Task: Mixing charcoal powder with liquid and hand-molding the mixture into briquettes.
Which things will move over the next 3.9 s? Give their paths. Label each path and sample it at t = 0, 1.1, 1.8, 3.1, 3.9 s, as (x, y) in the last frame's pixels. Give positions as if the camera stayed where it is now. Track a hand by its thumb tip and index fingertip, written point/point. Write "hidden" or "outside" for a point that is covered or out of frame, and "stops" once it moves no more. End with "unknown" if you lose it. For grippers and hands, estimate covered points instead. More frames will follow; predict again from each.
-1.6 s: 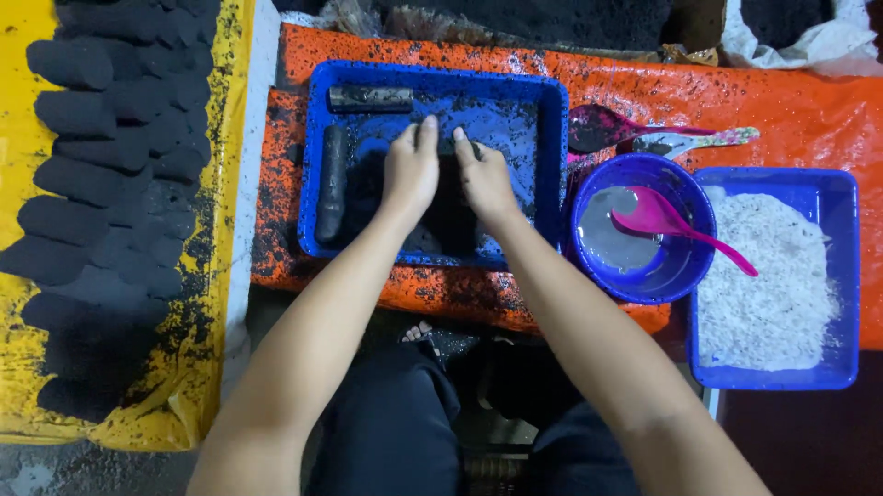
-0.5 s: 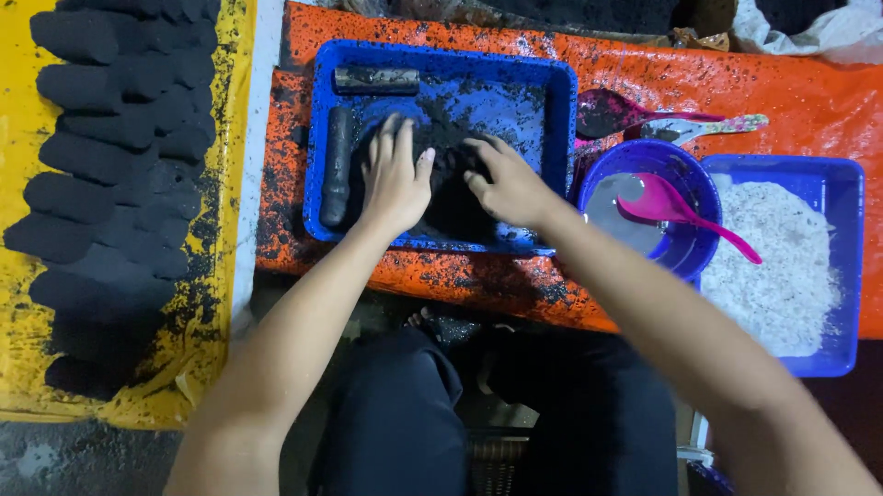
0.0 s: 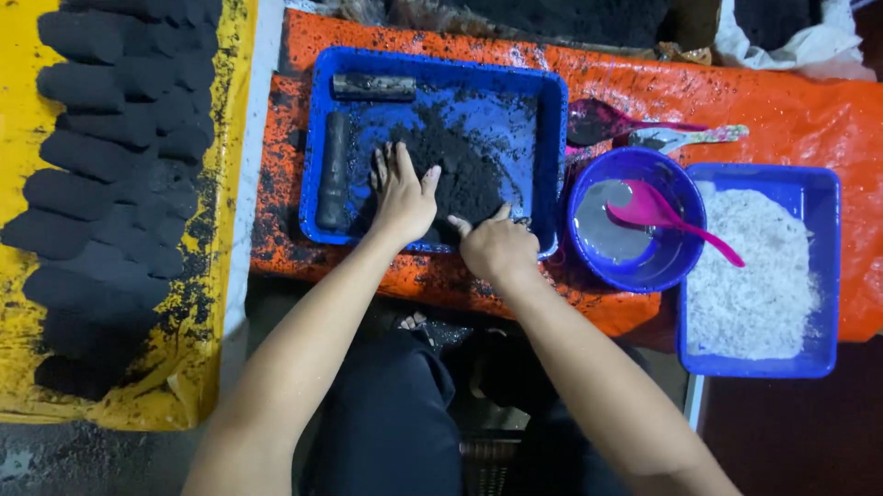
damp black charcoal mixture: (455, 179) (437, 192) (449, 182) (430, 178) (441, 164)
left hand: (435, 168)/(400, 144) (424, 237)/(430, 157) (423, 162)/(434, 149) (422, 173)/(402, 140) (423, 140)/(420, 130)
right hand: (455, 220)/(511, 207) (455, 235)/(445, 178) (455, 165)/(463, 153) (426, 167)/(426, 139) (437, 150)/(443, 126)

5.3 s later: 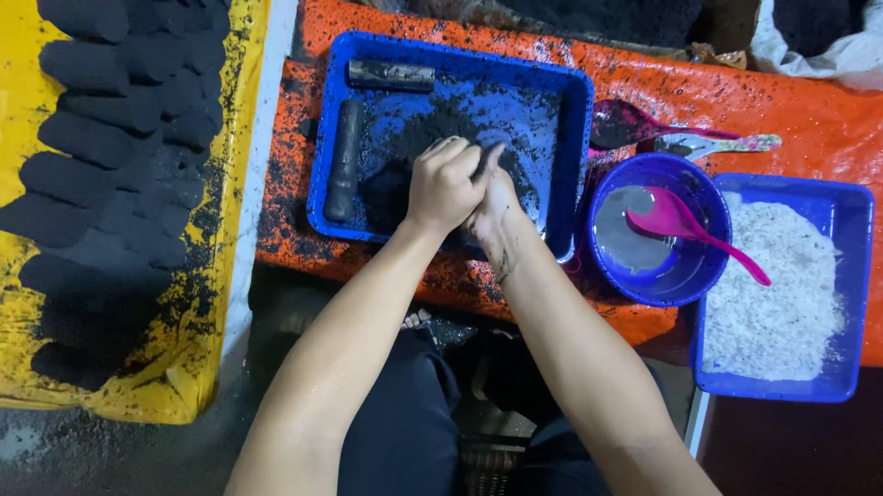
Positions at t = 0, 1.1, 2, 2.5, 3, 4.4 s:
damp black charcoal mixture: (448, 172) (450, 192) (449, 189) (460, 188) (457, 175) (437, 183)
short metal tube mold: (390, 76) (390, 76) (390, 76) (390, 76) (390, 76) (383, 53)
left hand: (500, 155)/(479, 170) (444, 149)/(450, 154) (419, 179)/(443, 157) (428, 145)/(406, 126) (449, 146)/(445, 121) (415, 106)/(408, 70)
right hand: (468, 134)/(455, 150) (466, 169)/(474, 175) (471, 151)/(465, 119) (504, 170)/(521, 163) (467, 149)/(472, 118) (434, 109)/(423, 95)

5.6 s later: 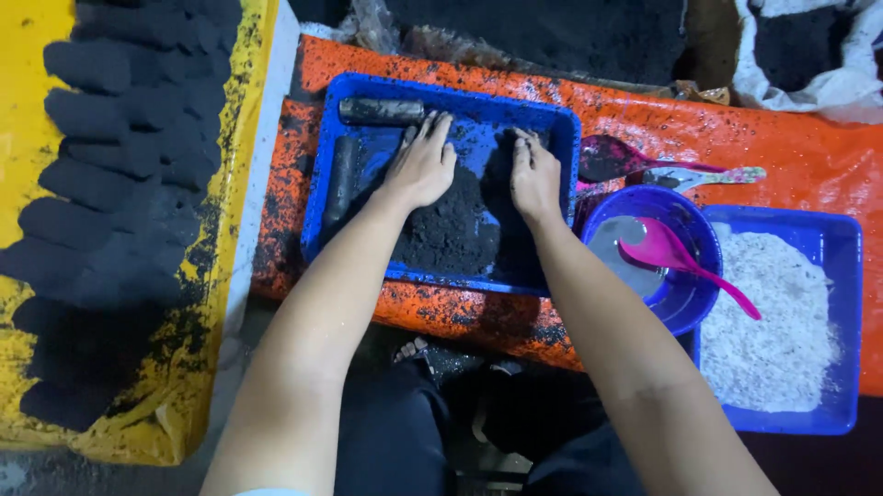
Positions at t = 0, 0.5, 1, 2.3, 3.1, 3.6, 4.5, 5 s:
damp black charcoal mixture: (453, 220) (459, 225) (450, 223) (440, 220) (446, 207) (446, 228) (471, 201) (456, 195)
left hand: (450, 144)/(451, 118) (471, 175)/(472, 168) (422, 196)/(413, 173) (462, 226)/(430, 196) (435, 174)/(431, 170) (447, 276)/(437, 202) (463, 184)/(468, 164) (462, 212)/(471, 197)
right hand: (522, 138)/(513, 128) (516, 153)/(503, 145) (477, 165)/(468, 151) (448, 252)/(442, 197) (441, 209)/(447, 165) (455, 272)/(449, 194) (482, 149)/(474, 158) (472, 169)/(463, 183)

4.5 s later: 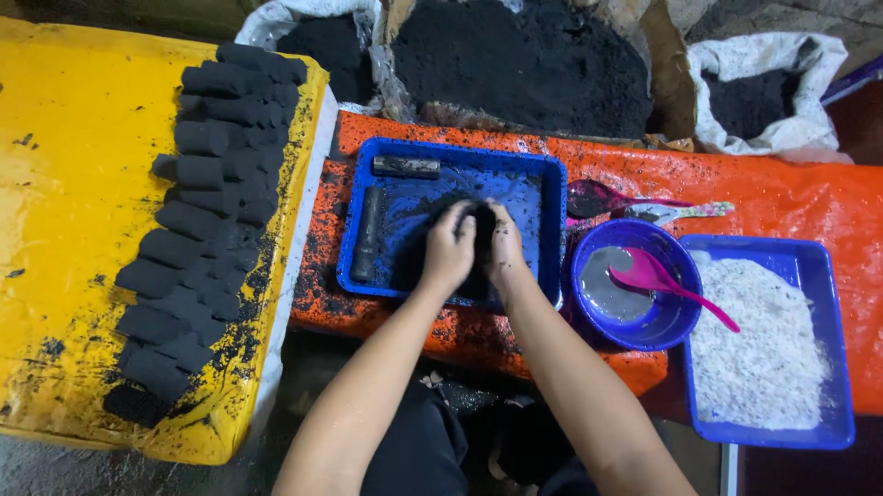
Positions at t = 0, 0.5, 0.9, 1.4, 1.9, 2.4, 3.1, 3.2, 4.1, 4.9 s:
damp black charcoal mixture: (476, 234) (464, 232) (462, 233) (457, 240) (452, 241) (445, 241) (456, 247) (456, 253) (450, 252) (457, 242)
left hand: (468, 219)/(472, 204) (469, 243)/(476, 231) (449, 214)/(453, 214) (434, 212)/(440, 214) (443, 223)/(442, 226) (426, 227)/(433, 219) (450, 216)/(452, 207) (451, 233)/(445, 214) (431, 281)/(434, 203) (447, 265)/(418, 202)
right hand: (484, 193)/(479, 201) (477, 211)/(470, 223) (478, 202)/(470, 228) (459, 230)/(468, 248) (457, 228)/(466, 242) (459, 255)/(448, 216) (459, 213)/(455, 198) (462, 228)/(459, 211) (475, 295)/(465, 220) (471, 269)/(496, 204)

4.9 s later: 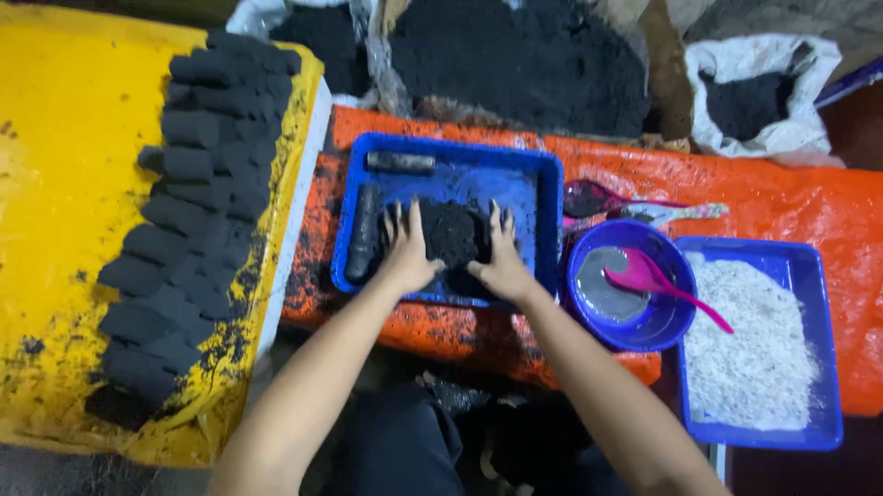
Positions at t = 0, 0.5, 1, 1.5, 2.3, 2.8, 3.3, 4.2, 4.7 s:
damp black charcoal mixture: (453, 241) (447, 240) (453, 230) (473, 230) (469, 235) (461, 234) (451, 237) (447, 239) (461, 237)
left hand: (442, 264)/(414, 200) (454, 253)/(444, 218) (436, 236)/(441, 215) (467, 216)/(458, 196) (469, 203)/(458, 214) (445, 200)/(439, 204) (445, 216)/(439, 222) (424, 221)/(440, 213) (435, 204)/(418, 191)
right hand: (466, 268)/(493, 203) (453, 242)/(455, 216) (466, 249)/(456, 204) (470, 204)/(466, 202) (474, 189)/(476, 221) (456, 204)/(460, 220) (459, 218)/(466, 236) (469, 237)/(454, 213) (499, 194)/(505, 176)

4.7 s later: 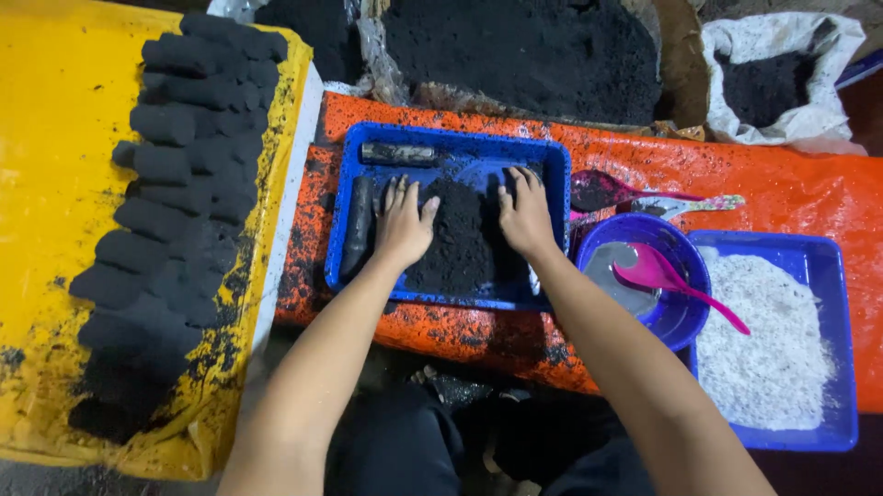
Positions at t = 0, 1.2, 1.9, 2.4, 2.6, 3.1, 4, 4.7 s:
damp black charcoal mixture: (462, 234) (459, 239) (449, 227) (467, 221) (468, 221) (466, 227) (450, 235) (450, 218)
left hand: (434, 200)/(417, 186) (444, 208)/(436, 193) (425, 219)/(444, 196) (460, 198)/(457, 184) (458, 179)/(462, 187) (459, 179)/(461, 201) (432, 214)/(439, 204) (448, 211)/(422, 202)
right hand: (503, 189)/(509, 169) (473, 196)/(468, 179) (466, 222)/(448, 194) (479, 187)/(476, 190) (490, 188)/(491, 206) (464, 184)/(469, 209) (468, 226)/(461, 205) (466, 214)/(483, 197)

